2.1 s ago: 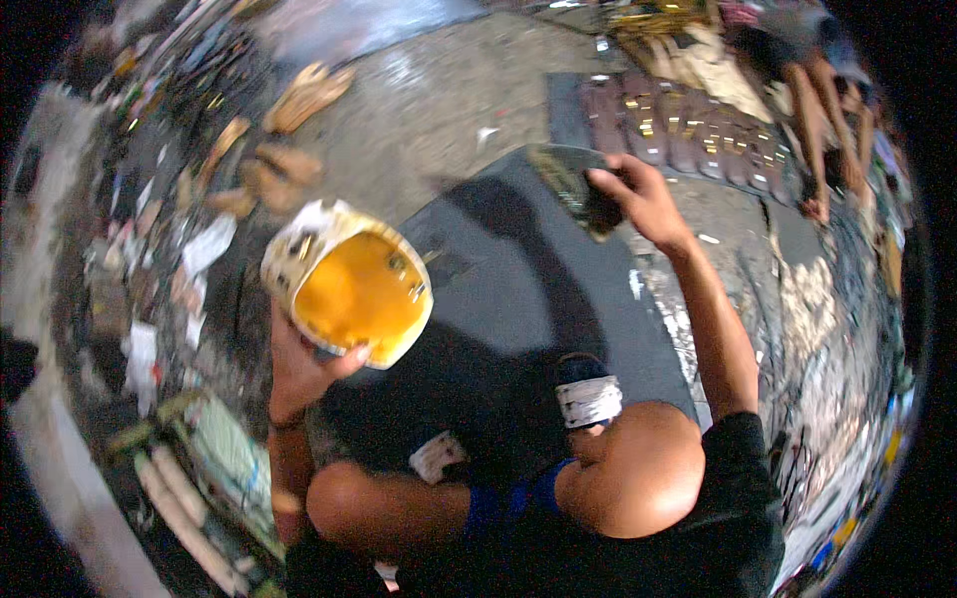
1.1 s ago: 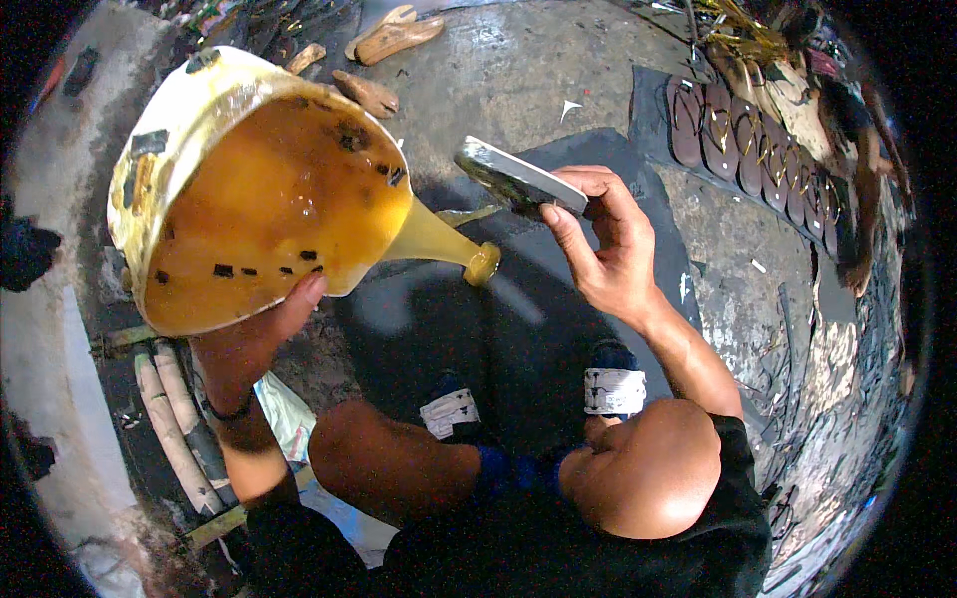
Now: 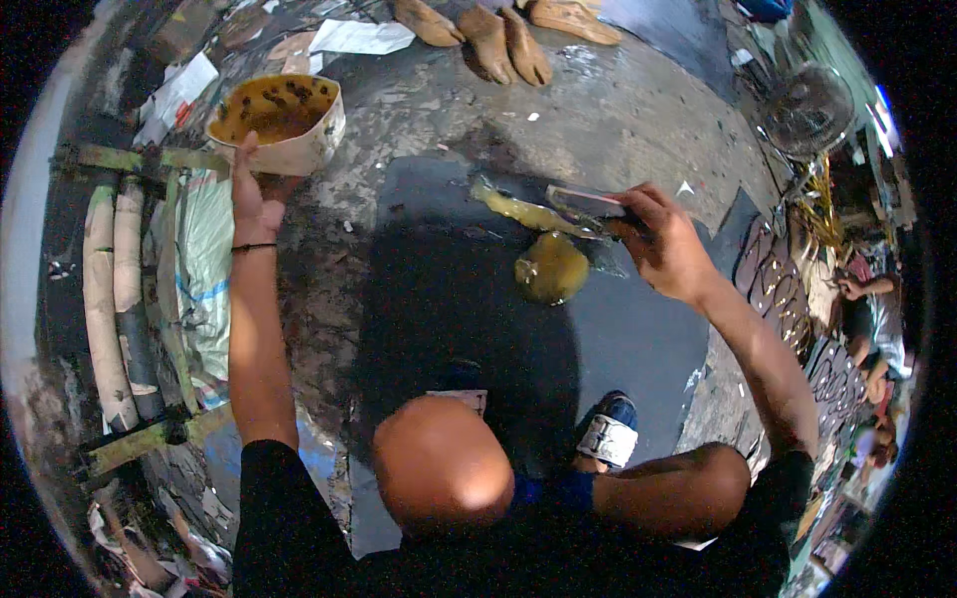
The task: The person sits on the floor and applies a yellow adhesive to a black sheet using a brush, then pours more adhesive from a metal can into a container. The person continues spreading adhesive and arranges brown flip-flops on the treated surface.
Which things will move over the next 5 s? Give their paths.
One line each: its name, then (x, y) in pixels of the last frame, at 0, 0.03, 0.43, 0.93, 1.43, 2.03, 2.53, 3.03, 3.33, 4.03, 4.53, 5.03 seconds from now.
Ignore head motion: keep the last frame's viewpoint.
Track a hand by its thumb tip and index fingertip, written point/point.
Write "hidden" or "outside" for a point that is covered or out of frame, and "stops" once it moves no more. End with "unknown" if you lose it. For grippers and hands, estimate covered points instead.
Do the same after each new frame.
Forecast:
white plastic glue container: (278, 123) (274, 131) (293, 166) stops
flat glue scraper: (586, 206) (568, 207) (539, 186) (509, 229) (624, 382) (646, 454) (659, 393) (692, 269) (685, 235) (621, 451) (634, 452) (686, 315)
left hand: (237, 147)/(259, 131) (238, 152)/(257, 138) (329, 212)/(324, 201) (346, 178)/(342, 170) (507, 115)/(509, 106) (517, 114)/(512, 103) (523, 116)/(518, 104) (522, 119)/(518, 108) (525, 120)/(523, 109) (525, 120)/(522, 109) (523, 117)/(519, 105) (520, 117)/(512, 102)
right hand: (621, 237)/(614, 208) (607, 232)/(597, 203) (568, 201)/(556, 183) (531, 233)/(512, 223) (628, 395)/(623, 379) (651, 457)/(650, 465) (653, 392)/(650, 399) (689, 269)/(686, 279) (674, 239)/(677, 237) (629, 466)/(633, 453) (628, 459)/(627, 467) (682, 312)/(675, 325)

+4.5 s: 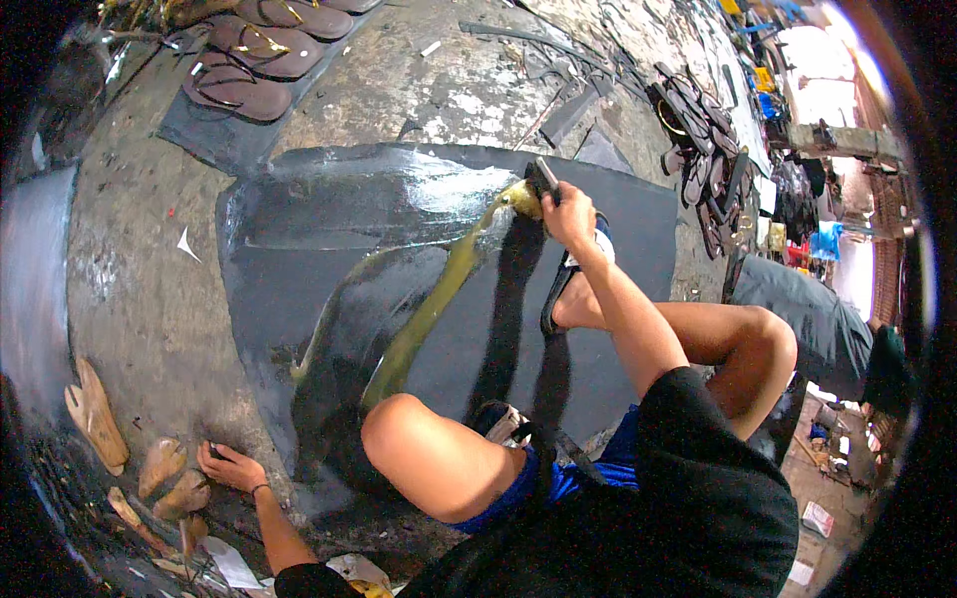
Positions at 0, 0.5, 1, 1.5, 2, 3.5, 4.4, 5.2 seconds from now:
flat glue scraper: (541, 182) (353, 169) (334, 207) (410, 212) (268, 341) (269, 352) (425, 285) (347, 525)
left hand: (217, 439)/(206, 440) (218, 443)/(208, 446) (219, 441)/(211, 444) (216, 445)/(209, 447) (215, 442)/(206, 443) (462, 507)/(451, 518) stops
right hand: (551, 194)/(560, 188) (350, 180)/(370, 179) (358, 181)/(339, 194) (415, 229)/(426, 221) (280, 318)/(268, 325) (292, 355)/(284, 335) (430, 277)/(414, 277) (341, 506)/(341, 519)

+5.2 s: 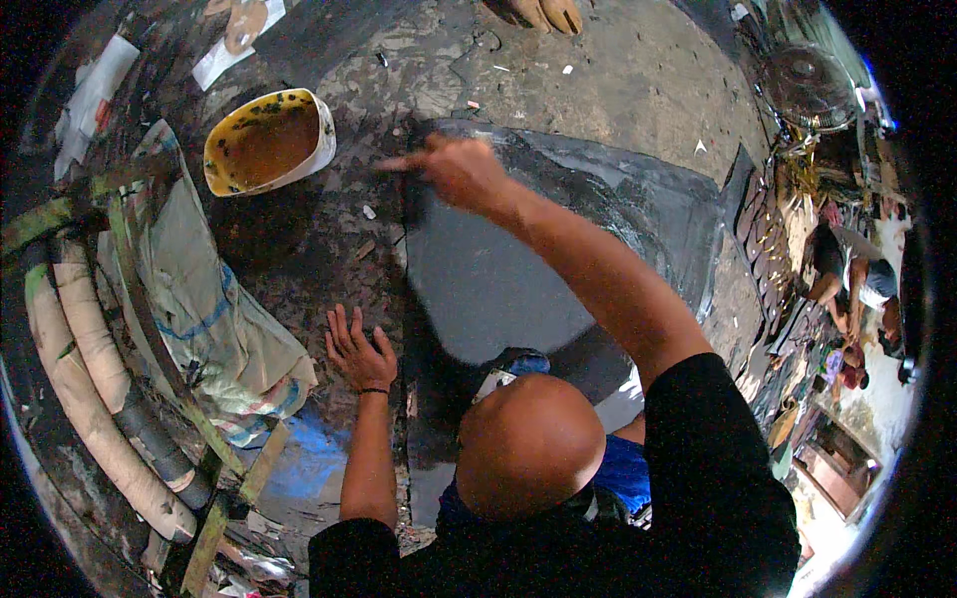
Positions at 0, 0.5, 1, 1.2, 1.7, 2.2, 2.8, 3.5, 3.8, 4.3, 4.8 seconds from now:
flat glue scraper: (398, 163) (620, 304) (603, 429) (669, 367) (595, 266) (441, 170) (519, 279) (640, 386) (643, 415) (469, 109) (496, 189)
left hand: (385, 324)/(362, 310) (371, 326)/(342, 309) (350, 365)/(323, 345) (327, 420)/(310, 409) (425, 362)/(398, 345) (438, 357)/(419, 350) (424, 360)/(402, 356) (357, 396)/(349, 384) (393, 411)/(377, 386) (424, 407)/(402, 380) (389, 425)/(375, 406)
right hand: (443, 168)/(413, 158) (644, 309)/(628, 298) (624, 429)/(622, 416) (667, 376)/(669, 371) (591, 281)/(595, 278) (462, 195)/(453, 176) (544, 277)/(522, 269) (640, 410)/(645, 394) (645, 426)/(648, 418) (504, 137)/(484, 113) (518, 202)/(510, 179)

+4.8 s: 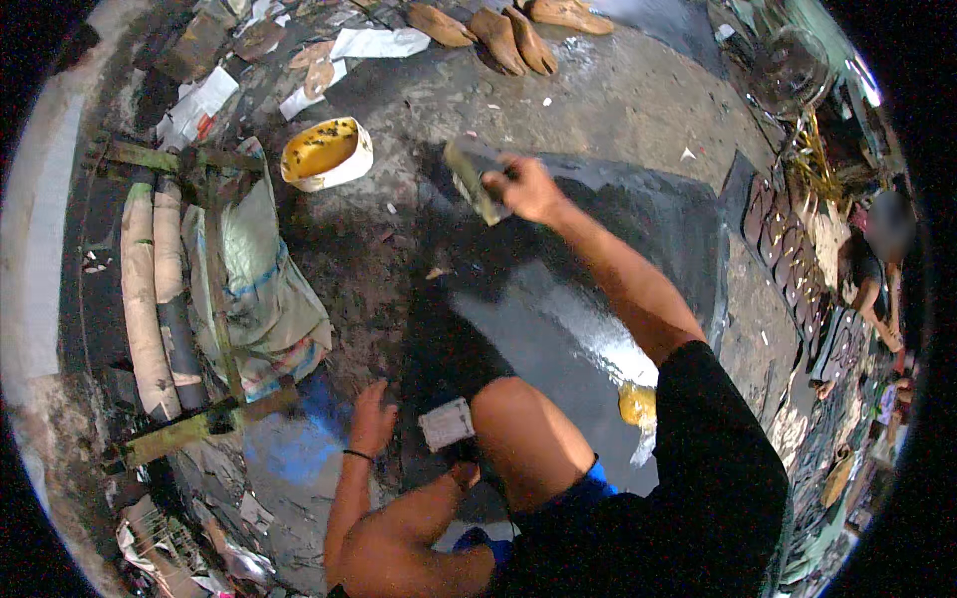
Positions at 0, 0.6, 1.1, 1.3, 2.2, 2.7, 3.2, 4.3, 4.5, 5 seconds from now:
flat glue scraper: (477, 181) (671, 397) (523, 265) (463, 236) (624, 400) (526, 303) (414, 363) (704, 485) (674, 461) (551, 355)
left hand: (390, 409)/(381, 387) (404, 405)/(383, 377) (426, 399)/(410, 391) (427, 400)/(417, 393) (417, 409)/(400, 402) (420, 410)/(407, 403) (418, 436)/(408, 425) (471, 501)/(479, 488) (462, 481)/(470, 469) (416, 429)/(421, 416)
right hand: (492, 189)/(489, 176) (673, 407)/(679, 401) (520, 278)/(531, 274) (475, 259)/(476, 245) (654, 412)/(635, 402) (529, 326)/(540, 314) (457, 359)/(431, 349) (704, 494)/(710, 484) (695, 470)/(702, 467) (550, 374)/(560, 366)

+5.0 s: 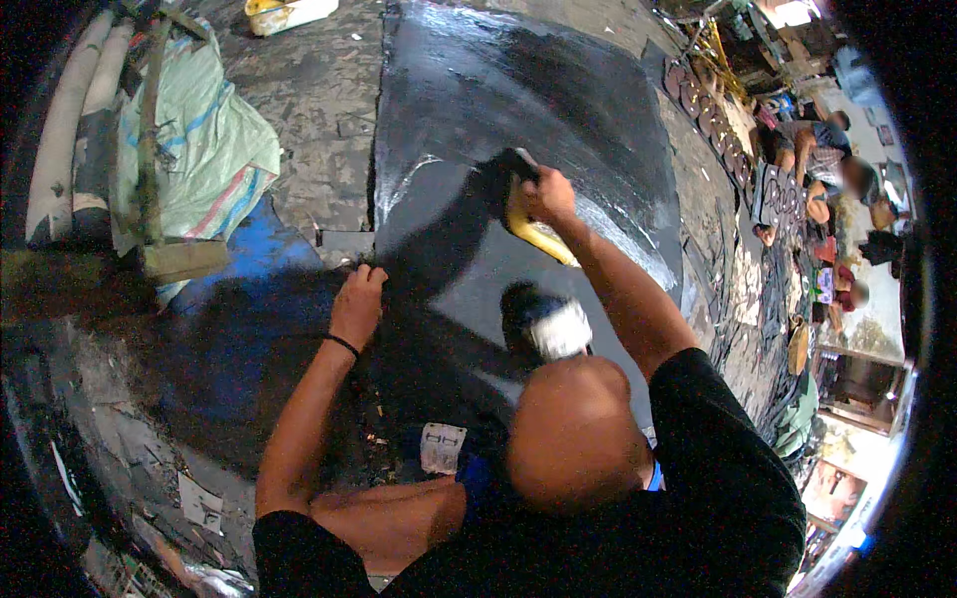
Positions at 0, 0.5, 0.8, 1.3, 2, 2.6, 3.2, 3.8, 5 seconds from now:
flat glue scraper: (525, 166) (365, 257) (402, 187) (611, 294) (630, 436) (633, 433) (653, 402) (676, 258) (641, 391)
left hand: (381, 289)/(384, 269) (400, 328)/(384, 316) (391, 361)/(373, 354) (244, 279)/(234, 277) (496, 292)/(482, 295) (705, 392)/(694, 403) (393, 251)/(377, 253) (242, 233)/(228, 225) (231, 237)/(215, 219)
right hand: (529, 182)/(535, 180) (404, 250)/(381, 248) (432, 187)/(411, 180) (629, 302)/(611, 296) (641, 451)/(642, 434) (629, 423)/(625, 431) (649, 409)/(645, 416) (667, 256)/(664, 265) (639, 399)/(643, 394)

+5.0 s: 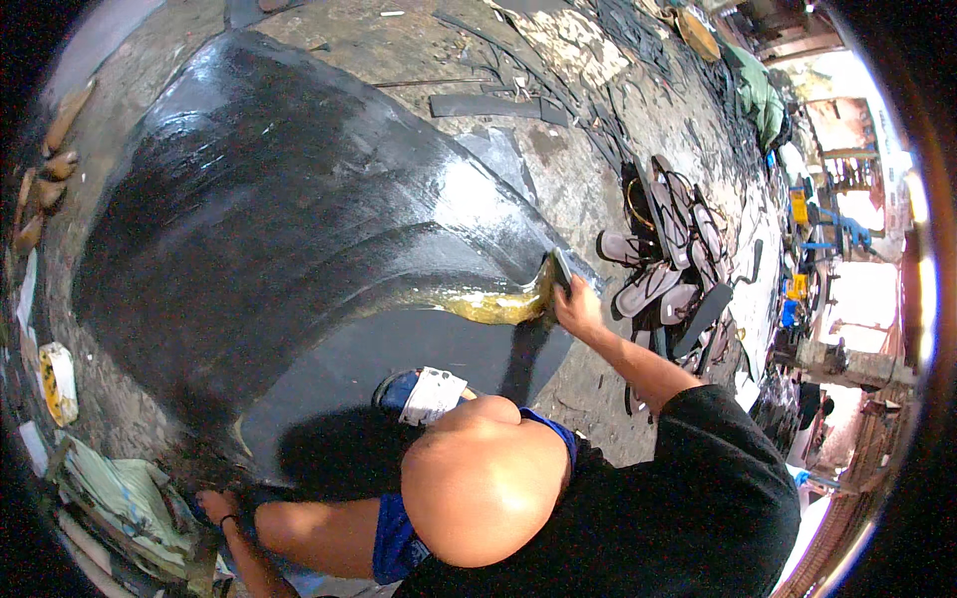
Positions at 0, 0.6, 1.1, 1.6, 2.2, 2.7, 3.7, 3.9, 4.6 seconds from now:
flat glue scraper: (559, 278) (336, 201) (512, 259) (320, 234) (333, 300) (239, 430) (491, 303) (535, 302) (262, 434)
left hand: (218, 487)/(201, 491) (228, 490)/(207, 492) (232, 494)/(207, 489) (235, 497)/(206, 492) (280, 488)/(261, 483) (353, 477)/(328, 479) (374, 491)/(345, 491) (373, 491)/(344, 492) (383, 495)/(377, 496)
right hand: (562, 291)/(566, 277) (353, 189)/(333, 195) (518, 271)/(526, 261) (357, 209)/(334, 219) (347, 314)/(348, 297) (262, 417)/(247, 418) (523, 283)/(492, 294) (548, 312)/(531, 288) (283, 427)/(270, 418)

